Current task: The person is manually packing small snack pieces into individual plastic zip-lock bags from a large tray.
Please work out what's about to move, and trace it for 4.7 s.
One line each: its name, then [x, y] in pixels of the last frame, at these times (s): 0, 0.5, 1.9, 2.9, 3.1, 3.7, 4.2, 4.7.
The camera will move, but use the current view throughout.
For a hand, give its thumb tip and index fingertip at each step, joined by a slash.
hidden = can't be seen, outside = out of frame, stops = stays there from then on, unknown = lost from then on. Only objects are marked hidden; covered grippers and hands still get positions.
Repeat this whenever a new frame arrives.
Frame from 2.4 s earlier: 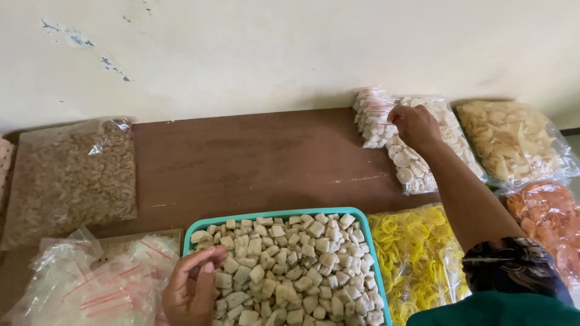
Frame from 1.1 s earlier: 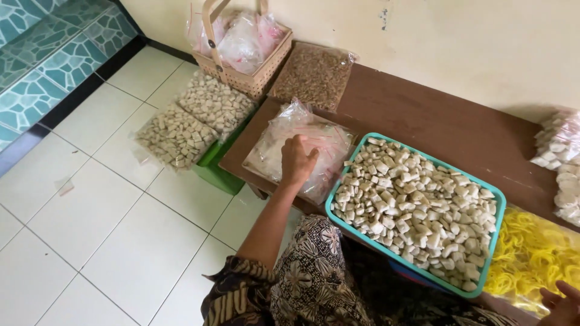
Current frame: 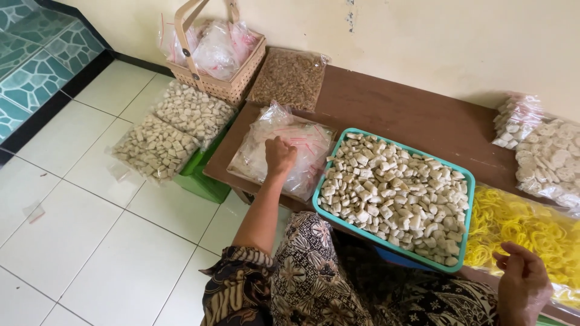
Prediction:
small clear zip-lock bag: [283, 141] [269, 144] [425, 195] [402, 165] [401, 165] [420, 175] [399, 159] [397, 167]
small beige snack piece: hidden hidden hidden [409, 196] [426, 194] [426, 167] hidden hidden
left hand: [291, 149]/[290, 149] [275, 158]/[270, 158] [412, 208]/[416, 215] [386, 171]/[390, 172] [386, 173]/[393, 174] [401, 176]/[413, 181] [384, 163]/[391, 164] [381, 171]/[387, 173]
right hand: [517, 257]/[508, 252] [516, 257]/[507, 251] [432, 203]/[432, 199] [422, 204]/[417, 194] [433, 200]/[434, 186] [433, 172]/[428, 169] [373, 218]/[368, 217] [388, 214]/[388, 209]

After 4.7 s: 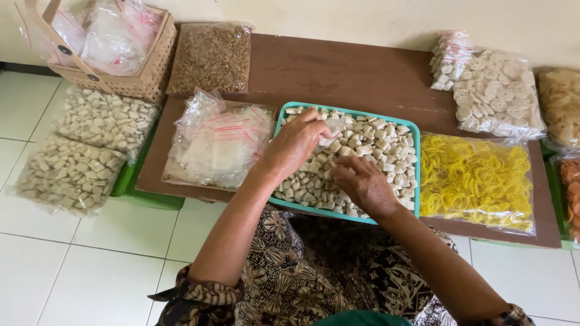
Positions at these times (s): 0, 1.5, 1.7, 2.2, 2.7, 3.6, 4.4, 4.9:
small clear zip-lock bag: [332, 129] [318, 125] [326, 134] [352, 151] [350, 149] [342, 122] [347, 119] [353, 130]
small beige snack piece: hidden hidden hidden hidden hidden hidden [372, 138] [360, 114]
left hand: [317, 137]/[323, 137] [304, 132]/[310, 134] [313, 135]/[320, 139] [339, 142]/[348, 144] [347, 133]/[352, 130] [342, 135]/[342, 123] [338, 128]/[343, 116] [349, 141]/[355, 125]
right hand: [335, 178]/[334, 172] [325, 157]/[320, 153] [356, 131]/[348, 120] [363, 146]/[362, 136] [369, 140]/[362, 136] [366, 119]/[361, 103] [381, 142]/[379, 129] [371, 111]/[365, 105]

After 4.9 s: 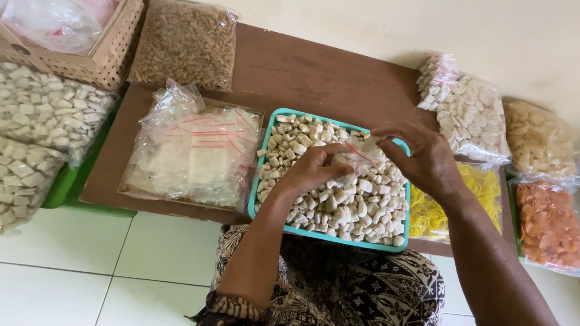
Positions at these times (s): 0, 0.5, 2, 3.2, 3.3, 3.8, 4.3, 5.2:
small clear zip-lock bag: [355, 158] [356, 163] [346, 162] [334, 144] [336, 144] [346, 151] [347, 163] [333, 179]
small beige snack piece: hidden hidden hidden [389, 160] [389, 160] [387, 138] [365, 141] hidden
left hand: [351, 171]/[355, 152] [351, 174]/[357, 153] [351, 162]/[355, 150] [341, 159]/[337, 138] [344, 162]/[340, 141] [349, 171]/[349, 149] [350, 164]/[354, 155] [342, 150]/[346, 135]
right hand: [382, 143]/[377, 135] [369, 148]/[367, 142] [352, 155]/[352, 144] [399, 151]/[388, 148] [398, 150]/[390, 145] [397, 137]/[394, 126] [374, 144]/[366, 133] [359, 183]/[353, 171]

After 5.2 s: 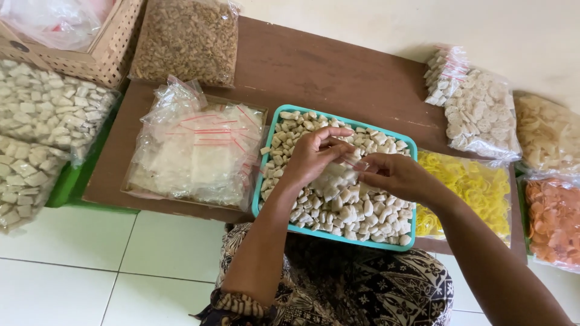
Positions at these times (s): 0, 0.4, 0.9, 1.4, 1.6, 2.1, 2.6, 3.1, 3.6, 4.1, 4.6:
small clear zip-lock bag: [337, 177] [352, 165] [357, 163] [353, 168] [353, 168] [356, 173] [376, 189] [393, 202] [395, 207] [385, 211] [381, 206]
left hand: [347, 146]/[350, 131] [360, 170]/[361, 151] [353, 171]/[354, 159] [354, 172]/[355, 162] [354, 172]/[354, 164] [355, 176]/[353, 167] [375, 188]/[372, 176] [393, 197]/[386, 182] [396, 203]/[387, 187] [389, 209]/[386, 195] [391, 194]/[385, 183]
right hand: [363, 180]/[357, 168] [375, 164]/[371, 165] [385, 142]/[389, 132] [380, 151]/[372, 144] [376, 155]/[370, 150] [375, 154]/[373, 148] [411, 164]/[411, 158] [435, 179]/[434, 172] [434, 189]/[431, 184] [417, 189]/[411, 189] [414, 187]/[398, 174]

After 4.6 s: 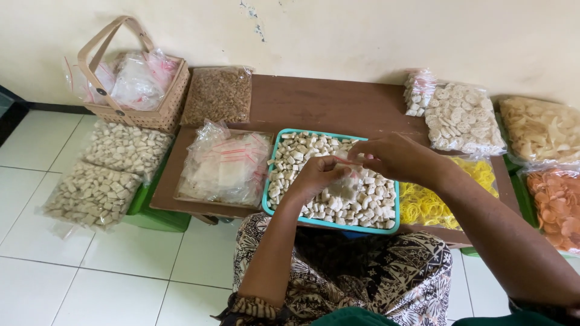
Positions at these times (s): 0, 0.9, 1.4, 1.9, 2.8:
small clear zip-lock bag: [345, 182] [346, 176] [342, 178] [343, 172] [357, 156]
left hand: [350, 172]/[350, 167] [344, 155]/[351, 158] [341, 155]/[348, 156] [339, 158]/[343, 154] [355, 144]/[355, 148]
right hand: [364, 164]/[352, 156] [365, 157]/[360, 157] [358, 164]/[352, 160] [361, 161]/[359, 153] [366, 152]/[365, 147]

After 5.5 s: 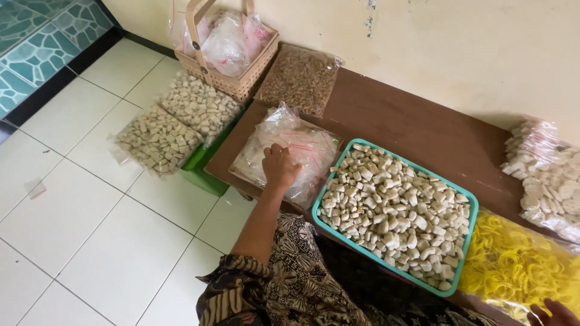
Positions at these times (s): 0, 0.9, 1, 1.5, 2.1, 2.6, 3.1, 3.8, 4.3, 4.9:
small clear zip-lock bag: [283, 152] [306, 164] [330, 172] [419, 230] [420, 231] [422, 232] [427, 222] [440, 210] [433, 198] [425, 187]
left hand: [299, 165]/[286, 152] [306, 170]/[299, 172] [325, 180]/[319, 181] [430, 247]/[425, 218] [410, 231]/[406, 225] [417, 236]/[415, 233] [418, 219]/[416, 211] [427, 206]/[432, 196] [422, 203]/[427, 201] [408, 186]/[410, 190]
right hand: [556, 301]/[551, 292] [556, 309]/[553, 305] [537, 295]/[537, 288] [427, 238]/[443, 211] [440, 245]/[436, 230] [430, 240]/[419, 234] [438, 242]/[443, 236] [454, 204]/[447, 201] [454, 205]/[450, 187] [443, 218]/[446, 210]

